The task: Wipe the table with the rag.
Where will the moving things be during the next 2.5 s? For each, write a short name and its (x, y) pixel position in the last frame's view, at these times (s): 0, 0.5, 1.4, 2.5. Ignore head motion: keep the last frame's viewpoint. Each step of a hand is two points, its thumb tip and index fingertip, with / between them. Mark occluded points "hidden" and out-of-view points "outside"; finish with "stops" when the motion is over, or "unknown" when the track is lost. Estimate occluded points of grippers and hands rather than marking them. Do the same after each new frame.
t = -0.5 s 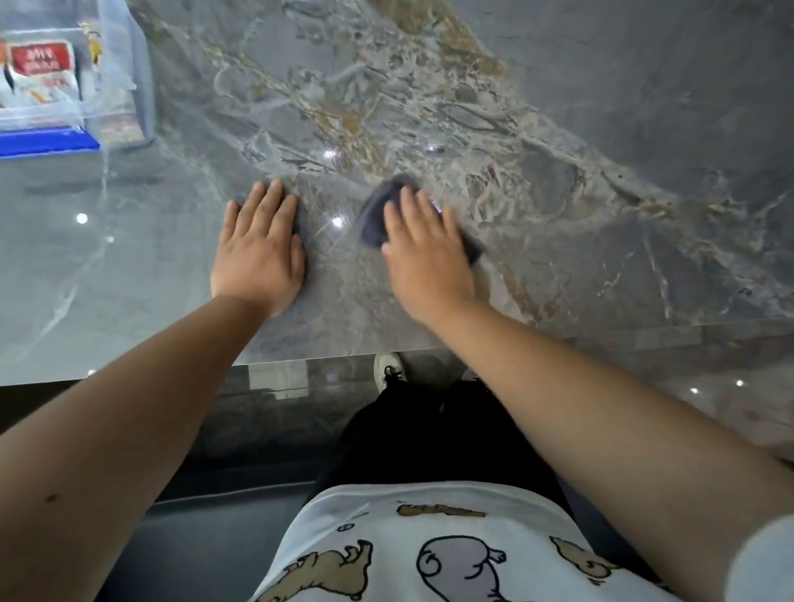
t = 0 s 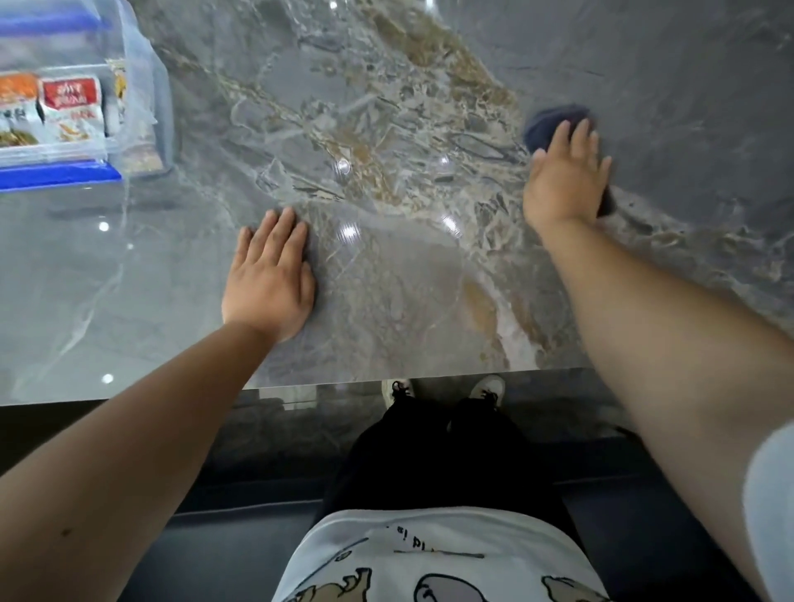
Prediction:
dark blue-gray rag: (567, 155) (424, 379) outside (742, 156)
left hand: (305, 263)/(297, 223) (310, 255)/(303, 220) outside (679, 189)/(701, 155)
right hand: (544, 153)/(571, 125) (428, 371)/(413, 348) outside outside/(766, 161)

